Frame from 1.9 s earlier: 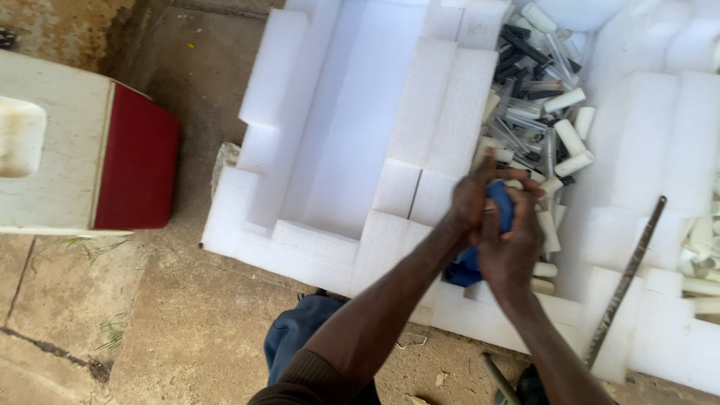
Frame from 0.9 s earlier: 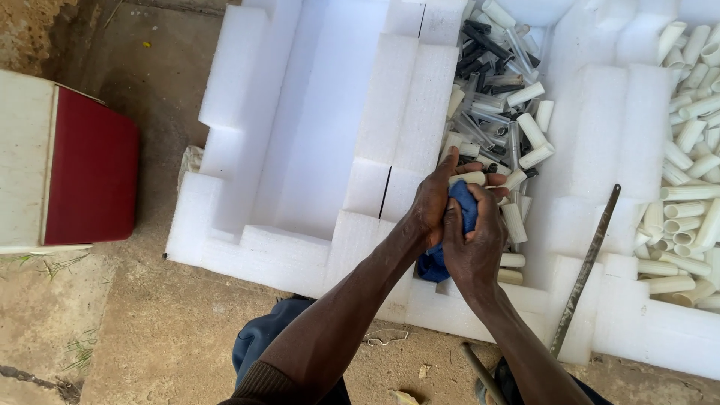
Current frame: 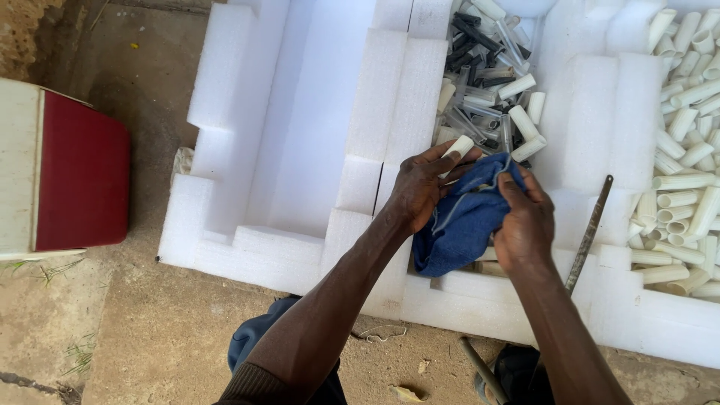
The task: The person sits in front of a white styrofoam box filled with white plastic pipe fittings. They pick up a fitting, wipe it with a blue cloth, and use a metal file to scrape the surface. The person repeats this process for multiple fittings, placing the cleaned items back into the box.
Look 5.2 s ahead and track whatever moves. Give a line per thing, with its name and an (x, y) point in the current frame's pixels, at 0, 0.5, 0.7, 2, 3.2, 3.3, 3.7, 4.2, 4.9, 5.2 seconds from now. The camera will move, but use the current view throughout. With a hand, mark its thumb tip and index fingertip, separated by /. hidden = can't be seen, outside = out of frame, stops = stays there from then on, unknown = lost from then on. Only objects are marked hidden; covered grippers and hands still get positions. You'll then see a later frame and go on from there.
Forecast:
blue cloth: (464, 216) (467, 221) (451, 235) (457, 220) (450, 216) (447, 216) (449, 217) (448, 216) (454, 234) (449, 224)
thin metal hacksaw blade: (577, 264) (577, 264) (577, 264) (577, 264) (472, 256) (471, 249) (470, 250) (461, 249) (482, 290) (475, 280)
short white plastic pipe: (456, 153) (453, 153) (438, 145) (439, 152) (421, 135) (415, 135) (422, 135) (427, 142) (458, 170) (439, 163)
left hand: (462, 152)/(464, 139) (456, 156)/(457, 149) (438, 139)/(452, 139) (460, 169)/(455, 140) (442, 151)/(422, 113) (439, 150)/(417, 112) (443, 152)/(427, 111) (435, 128)/(440, 125) (462, 156)/(466, 141) (435, 143)/(443, 134)
right hand: (500, 171)/(501, 163) (514, 171)/(508, 177) (464, 201)/(469, 200) (559, 202)/(575, 195) (469, 250)/(465, 226) (472, 251)/(467, 232) (471, 245)/(465, 231) (462, 248)/(452, 231) (470, 222)/(453, 219) (457, 228)/(442, 223)

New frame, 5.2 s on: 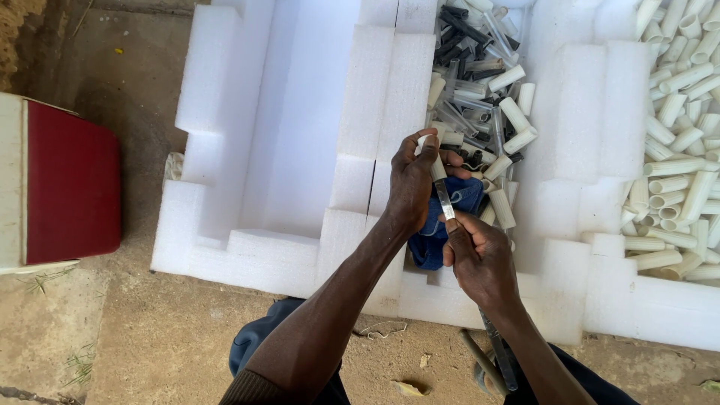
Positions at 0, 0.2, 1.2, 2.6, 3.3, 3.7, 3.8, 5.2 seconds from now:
thin metal hacksaw blade: (472, 276) (473, 274) (462, 275) (467, 287) (465, 263) (456, 265) (462, 281) (460, 291)
short white plastic pipe: (433, 159) (445, 168) (442, 162) (443, 170) (425, 165) (421, 165) (421, 165) (408, 185)
left hand: (428, 139)/(436, 129) (442, 148)/(452, 139) (443, 142)/(444, 126) (439, 143)/(451, 143) (423, 135)/(427, 134) (409, 141)/(419, 139) (408, 140)/(419, 139) (406, 129)/(425, 129)
right hand: (453, 222)/(439, 218) (456, 217)/(442, 211) (450, 222)/(436, 214) (455, 227)/(439, 227) (454, 236)/(448, 212) (439, 226)/(430, 203) (438, 225)/(429, 204) (431, 232)/(415, 218)

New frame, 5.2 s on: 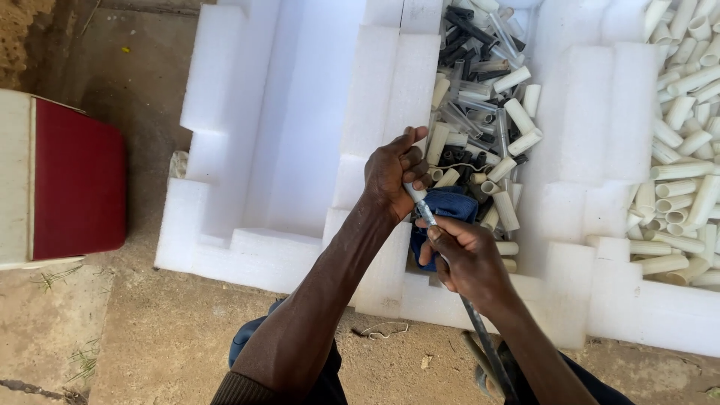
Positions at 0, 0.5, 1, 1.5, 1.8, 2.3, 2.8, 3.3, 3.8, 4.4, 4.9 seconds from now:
blue cloth: (443, 216) (438, 212) (439, 212) (444, 217) (438, 211) (440, 211) (439, 210) (454, 221) (437, 201) (451, 202) (443, 200)
thin metal hacksaw blade: (462, 292) (453, 280) (462, 280) (463, 289) (466, 295) (458, 284) (448, 269) (444, 285) (442, 278) (445, 291) (475, 289)
short white plastic pipe: (411, 186) (403, 185) (411, 184) (426, 187) (412, 187) (400, 177) (361, 142) (468, 177) (659, 223) (651, 233) (651, 233)
left hand: (409, 130)/(429, 130) (399, 136)/(415, 141) (415, 137)/(427, 141) (427, 122)/(449, 127) (419, 136)/(435, 140) (393, 112)/(413, 122) (353, 118)/(347, 108) (463, 152)/(468, 149) (659, 193)/(640, 180) (416, 162)/(405, 141) (416, 159)/(420, 156)
right hand: (434, 233)/(417, 218) (429, 235)/(418, 216) (437, 233)/(425, 216) (440, 227)/(430, 241) (431, 230)/(418, 236) (433, 240)/(419, 224) (429, 247)/(424, 228) (425, 228)/(409, 225) (420, 223)/(407, 219) (434, 229)/(420, 222) (453, 238)/(443, 224)

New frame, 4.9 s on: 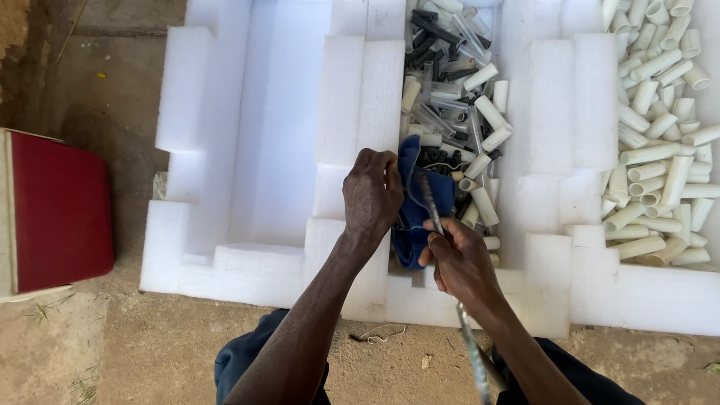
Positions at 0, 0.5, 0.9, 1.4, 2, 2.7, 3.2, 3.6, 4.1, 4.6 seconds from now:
blue cloth: (421, 200) (434, 208) (420, 205) (424, 235) (429, 236) (407, 229) (410, 230) (413, 234) stops
thin metal hacksaw blade: (456, 287) (478, 267) (486, 254) stops
short white plastic pipe: (477, 166) (477, 166) (477, 166) hidden hidden (417, 196) (422, 192) (421, 190) (423, 191) (418, 187)
left hand: (391, 163)/(395, 159) (419, 182)/(422, 155) (463, 205)/(479, 191) (470, 161)/(469, 157) (438, 189)/(443, 181) (416, 183)/(434, 160) (404, 163)/(434, 152) stops
right hand: (432, 238)/(422, 225) (478, 210)/(521, 180) (475, 192)/(468, 179) (458, 202)/(447, 202) (448, 192)/(446, 186) (409, 213)/(407, 206) (415, 200)/(411, 194) (415, 200)/(412, 195) (416, 201)/(412, 197) (420, 200)/(423, 193)

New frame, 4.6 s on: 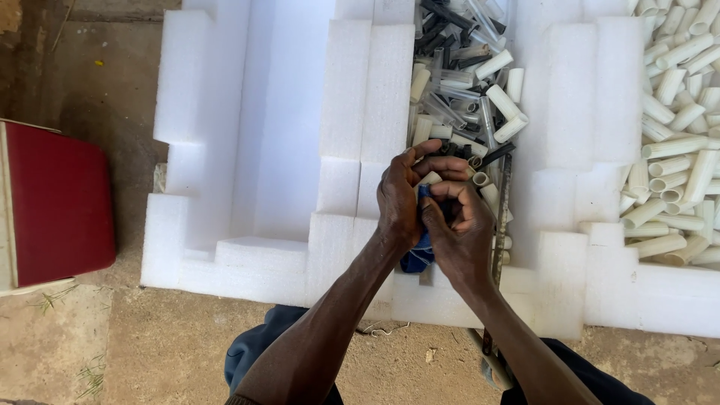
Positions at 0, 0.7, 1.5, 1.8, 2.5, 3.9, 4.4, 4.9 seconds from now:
blue cloth: (421, 234) (425, 238) (423, 241) (423, 237) (432, 217) (416, 230) stops
short white plastic pipe: (428, 182) (430, 187) (434, 142) (436, 127) (440, 127) (436, 172) (415, 204) (417, 203)
left hand: (410, 155)/(440, 141) (414, 160)/(437, 139) (435, 165)/(450, 149) (439, 149)/(446, 132) (453, 130)/(452, 118) (432, 145)/(465, 142) (391, 143)/(431, 137) (391, 142)/(439, 138)
right hand: (429, 196)/(432, 188) (427, 206)/(433, 198) (424, 193)/(419, 195) (430, 197)/(433, 186) (454, 184)/(450, 175) (426, 204)/(417, 188) (431, 201)/(416, 178) (433, 208)/(426, 178)

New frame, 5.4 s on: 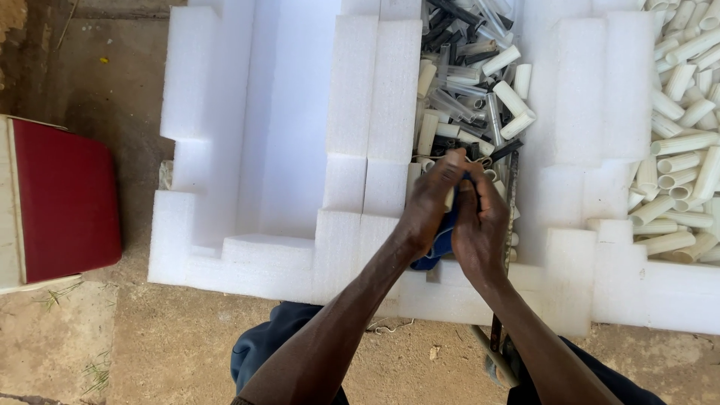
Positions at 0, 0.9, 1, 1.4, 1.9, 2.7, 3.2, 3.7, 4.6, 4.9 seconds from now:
blue cloth: (441, 234) (449, 221) (448, 222) (443, 228) (435, 229) (432, 245) (418, 238) (437, 230) (441, 222) (431, 227)
short white plastic pipe: (449, 198) (446, 193) (445, 194) (445, 202) (433, 189) (422, 179) (417, 173) (428, 172) (434, 168) (418, 163)
left hand: (444, 149)/(469, 152) (453, 139)/(481, 152) (453, 142)/(490, 147) (467, 162)/(482, 150) (432, 150)/(481, 146) (457, 158)/(480, 147) (415, 139)/(442, 138) (411, 148)/(439, 142) (442, 160)/(448, 148) (451, 165)/(436, 148)
right hand: (471, 181)/(457, 158) (470, 179)/(457, 177) (466, 177)/(451, 187) (465, 178)/(460, 202) (437, 184)/(429, 168) (449, 200)/(440, 221) (437, 201)/(423, 225) (447, 192)/(450, 174) (460, 187)/(458, 174) (436, 196)/(439, 172)

